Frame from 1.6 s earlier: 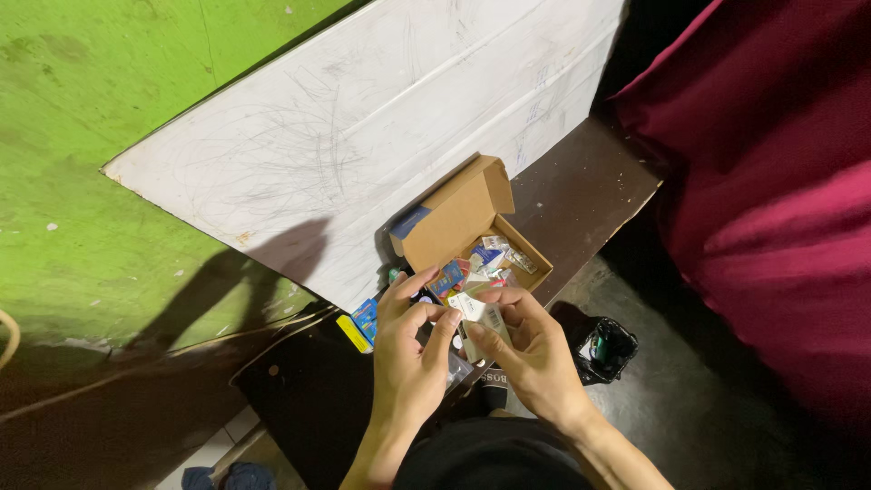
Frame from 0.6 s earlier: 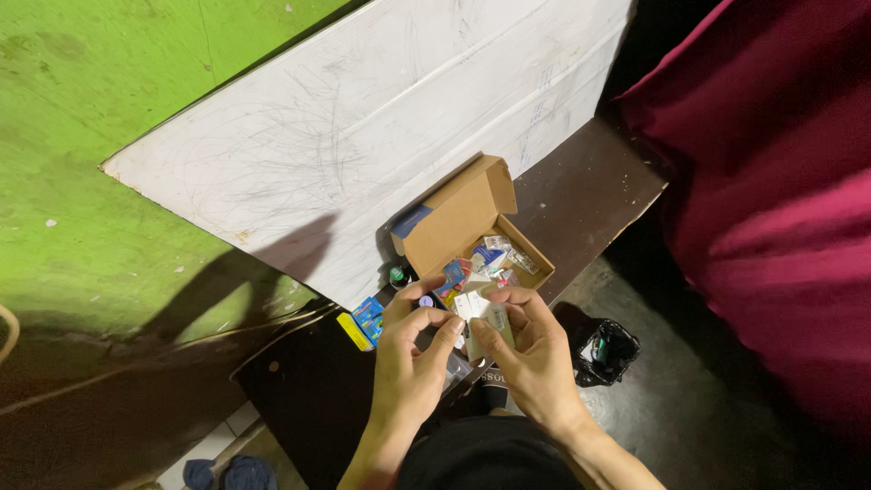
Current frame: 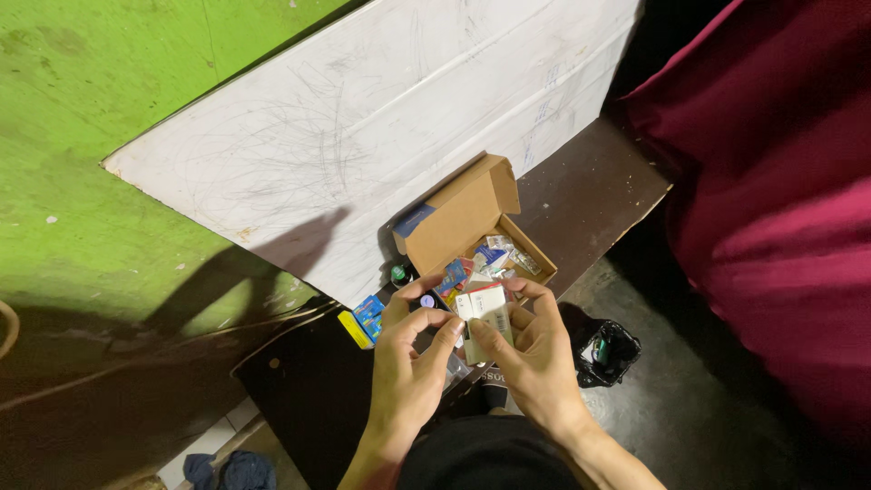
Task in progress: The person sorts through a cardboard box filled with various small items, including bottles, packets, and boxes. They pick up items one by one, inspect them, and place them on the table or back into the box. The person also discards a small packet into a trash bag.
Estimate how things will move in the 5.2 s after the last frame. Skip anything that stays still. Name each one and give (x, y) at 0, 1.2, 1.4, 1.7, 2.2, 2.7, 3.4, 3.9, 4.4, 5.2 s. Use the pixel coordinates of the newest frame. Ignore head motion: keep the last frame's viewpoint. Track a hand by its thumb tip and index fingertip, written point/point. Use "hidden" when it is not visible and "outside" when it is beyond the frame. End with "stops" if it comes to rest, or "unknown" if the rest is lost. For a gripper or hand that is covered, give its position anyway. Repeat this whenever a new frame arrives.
small pale green medicine packet: (485, 321) (484, 327) (483, 325) (478, 329) (433, 337) (415, 347) (398, 353) (403, 355) (393, 335) (415, 374)
left hand: (459, 323)/(459, 326) (461, 325)/(461, 328) (460, 322)/(456, 323) (463, 325)/(456, 322) (429, 329)/(433, 340) (387, 338)/(410, 348) (403, 373)/(393, 378) (406, 385)/(397, 379) (395, 392)/(379, 364) (403, 406)/(394, 375)
right hand: (482, 326)/(501, 286) (477, 328)/(483, 309) (494, 321)/(481, 310) (484, 333)/(476, 318) (467, 334)/(454, 294) (456, 352)/(455, 347) (423, 391)/(422, 357) (428, 395)/(430, 367) (424, 356)/(415, 340) (437, 407)/(437, 382)

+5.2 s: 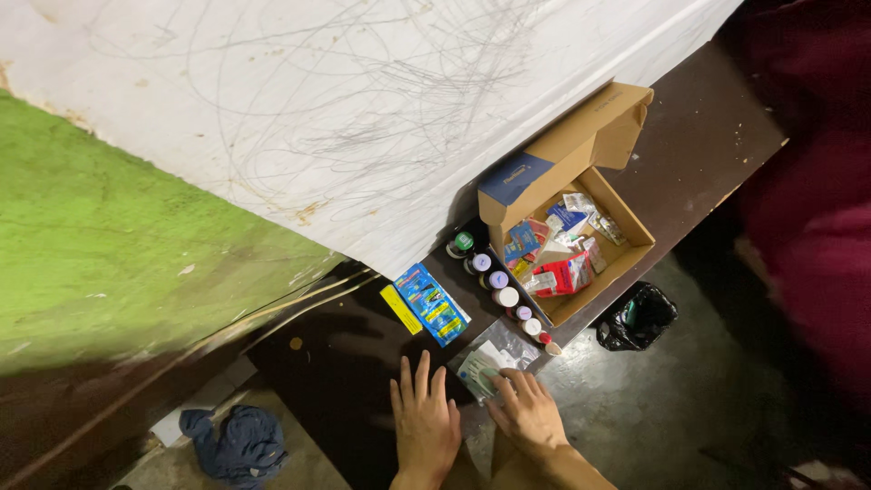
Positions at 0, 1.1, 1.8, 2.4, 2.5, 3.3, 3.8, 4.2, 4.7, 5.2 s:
clear zip bag with white label: hidden hidden hidden (560, 257) (560, 257) (553, 267) (578, 257) (622, 272) (641, 341) (609, 393)
left hand: (453, 403)/(441, 365) (484, 406)/(478, 352) (548, 346)/(534, 299) (564, 331)/(545, 286) (562, 329)/(543, 288) (553, 330)/(534, 297) (548, 333)/(530, 296) (586, 320)/(564, 308) (610, 339)/(585, 341) (562, 388)/(534, 391)
right hand: (490, 403)/(492, 375) (504, 394)/(515, 358) (582, 343)/(596, 308) (601, 287)/(606, 262) (603, 281)/(605, 256) (556, 280)/(564, 272) (601, 247)/(606, 240) (647, 266)/(636, 263) (656, 325)/(642, 310) (655, 353)/(623, 352)

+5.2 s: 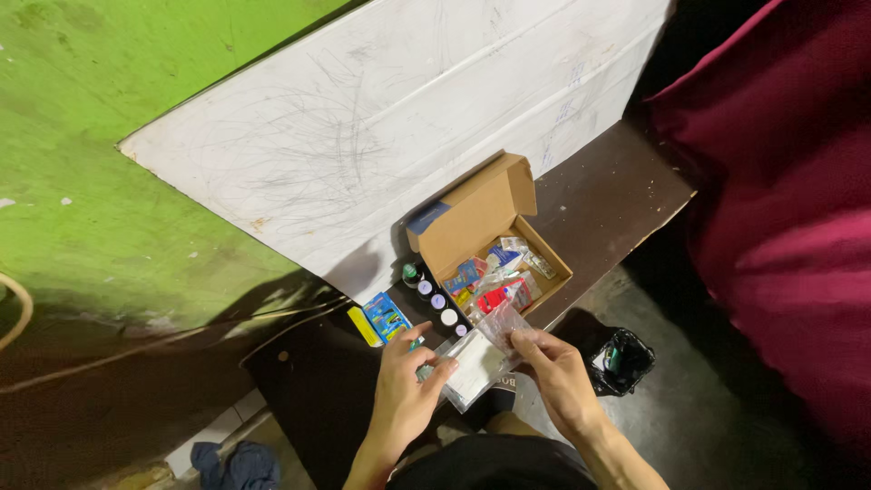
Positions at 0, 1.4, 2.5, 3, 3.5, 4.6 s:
clear zip bag with white label: (478, 362) (446, 390) (449, 423) (464, 408) (460, 410) (458, 383)
silver foil tablet strips: hidden hidden hidden hidden (499, 371) (509, 389)
left hand: (452, 364)/(436, 370) (453, 391)/(442, 391) (454, 405)/(445, 398) (447, 411)/(439, 402) (448, 403)/(441, 389) (491, 410)/(478, 389)
right hand: (519, 336)/(503, 340) (469, 404)/(460, 381) (485, 419)/(487, 419) (504, 388)/(498, 379) (529, 366)/(522, 365) (527, 360)/(526, 353)

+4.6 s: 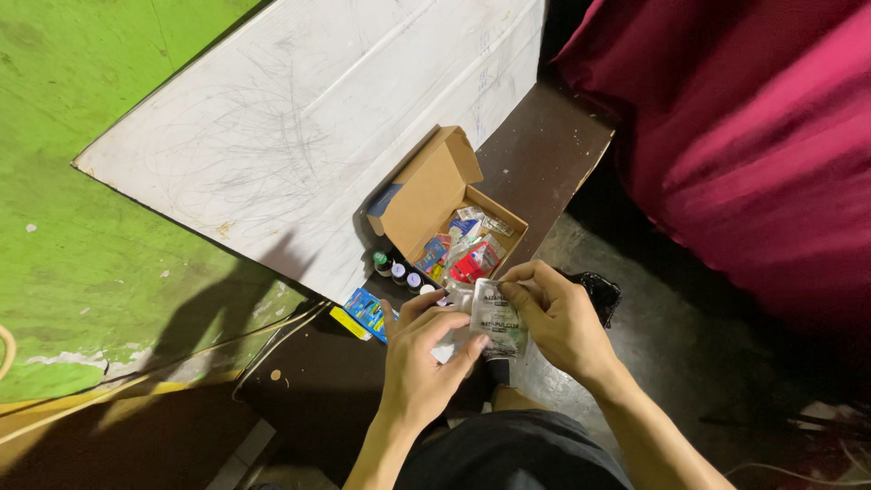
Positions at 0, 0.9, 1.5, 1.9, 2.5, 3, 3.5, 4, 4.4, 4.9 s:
clear zip bag with white label: (450, 320) (439, 277) (448, 301) (436, 304) hidden hidden hidden (454, 276) (436, 304) (427, 305)
silver foil tablet strips: (498, 318) (494, 303) (474, 279) (464, 292) (466, 286) (460, 281) (460, 284) (468, 285) (480, 298) (465, 324)
left hand: (486, 340)/(470, 327) (453, 307)/(442, 281) (488, 305)/(475, 289) (443, 291)/(443, 289) (440, 282)/(448, 277) (431, 275)/(442, 271) (433, 283)/(438, 279) (449, 307)/(452, 304) (458, 322)/(463, 320) (435, 289)/(434, 285)
right hand: (508, 288)/(506, 286) (509, 303)/(511, 266) (486, 312)/(500, 298) (494, 316)/(493, 291) (508, 299)/(493, 282) (505, 308)/(511, 297) (488, 334)/(492, 313) (489, 309)/(496, 296) (499, 296)/(493, 287) (489, 346)/(487, 334)

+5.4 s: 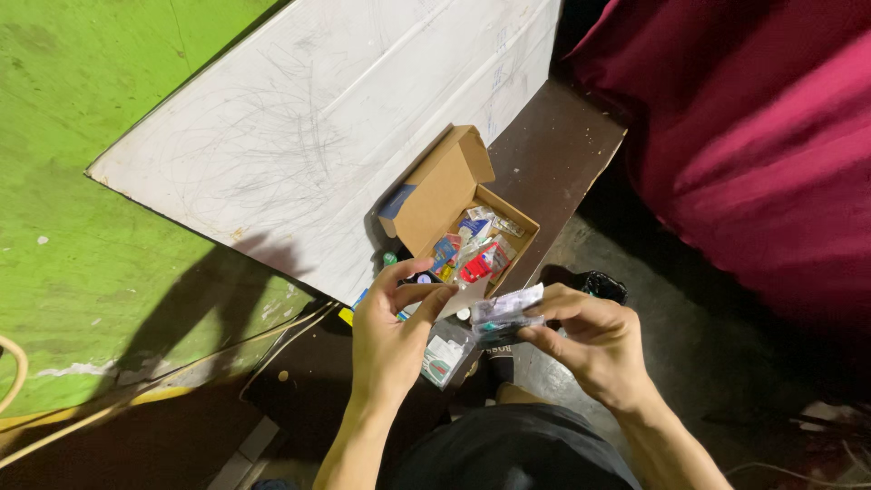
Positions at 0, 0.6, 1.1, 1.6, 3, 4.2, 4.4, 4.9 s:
clear zip bag with white label: (456, 297) (467, 301) (461, 291) (439, 280) (468, 320) (462, 318) (466, 318) (468, 327)
silver foil tablet strips: (506, 313) (497, 327) (504, 311) (554, 267) (480, 318) (466, 317) hidden hidden
left hand: (450, 294)/(432, 267) (463, 303)/(456, 279) (469, 323)/(469, 313) (449, 309)/(443, 309) (464, 307)/(461, 299) (453, 295)/(453, 283) (460, 298)/(462, 286) (463, 312)/(450, 265)
right hand: (529, 338)/(528, 322) (511, 344)/(511, 333) (523, 322)/(522, 309) (571, 278)/(573, 265) (505, 316)/(509, 302) (495, 333)/(489, 310) (485, 354)/(473, 324) (504, 332)/(494, 310)

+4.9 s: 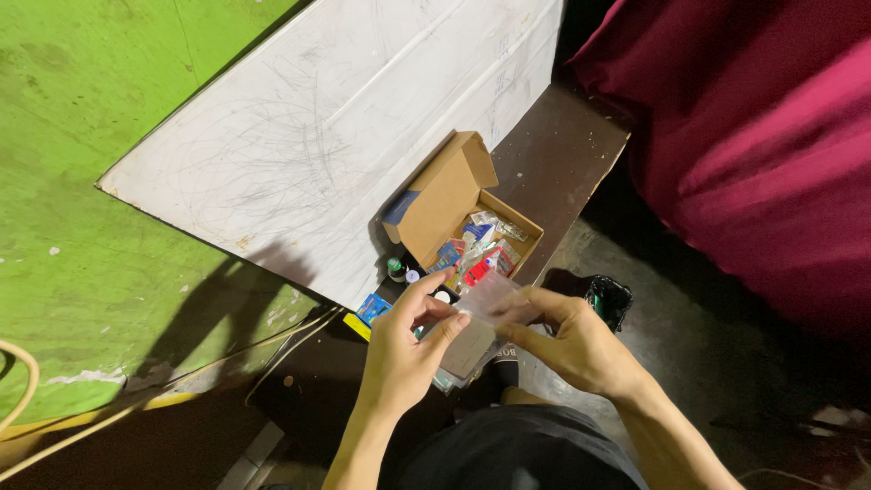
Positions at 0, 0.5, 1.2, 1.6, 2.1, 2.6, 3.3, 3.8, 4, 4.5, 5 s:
clear zip bag with white label: (472, 333) (463, 339) (448, 319) (429, 322) (448, 334) (447, 328) (447, 316) stops
left hand: (468, 319)/(453, 271) (462, 310)/(432, 264) (447, 300)/(422, 272) (432, 330)/(416, 312) (444, 392)/(436, 354) (441, 393)/(443, 358) (446, 395)/(443, 357) (453, 395)/(446, 348) (461, 372)/(455, 336) (487, 324)/(478, 296) (490, 317)/(479, 290)
right hand: (508, 338)/(498, 316) (491, 346)/(488, 304) (498, 321)/(505, 292) (475, 351)/(470, 342) (473, 368)/(474, 363) (471, 356)/(472, 352) (473, 380)/(449, 350) (479, 383)/(456, 347) (482, 365)/(466, 339) (509, 316)/(506, 292) (497, 307)/(495, 284)

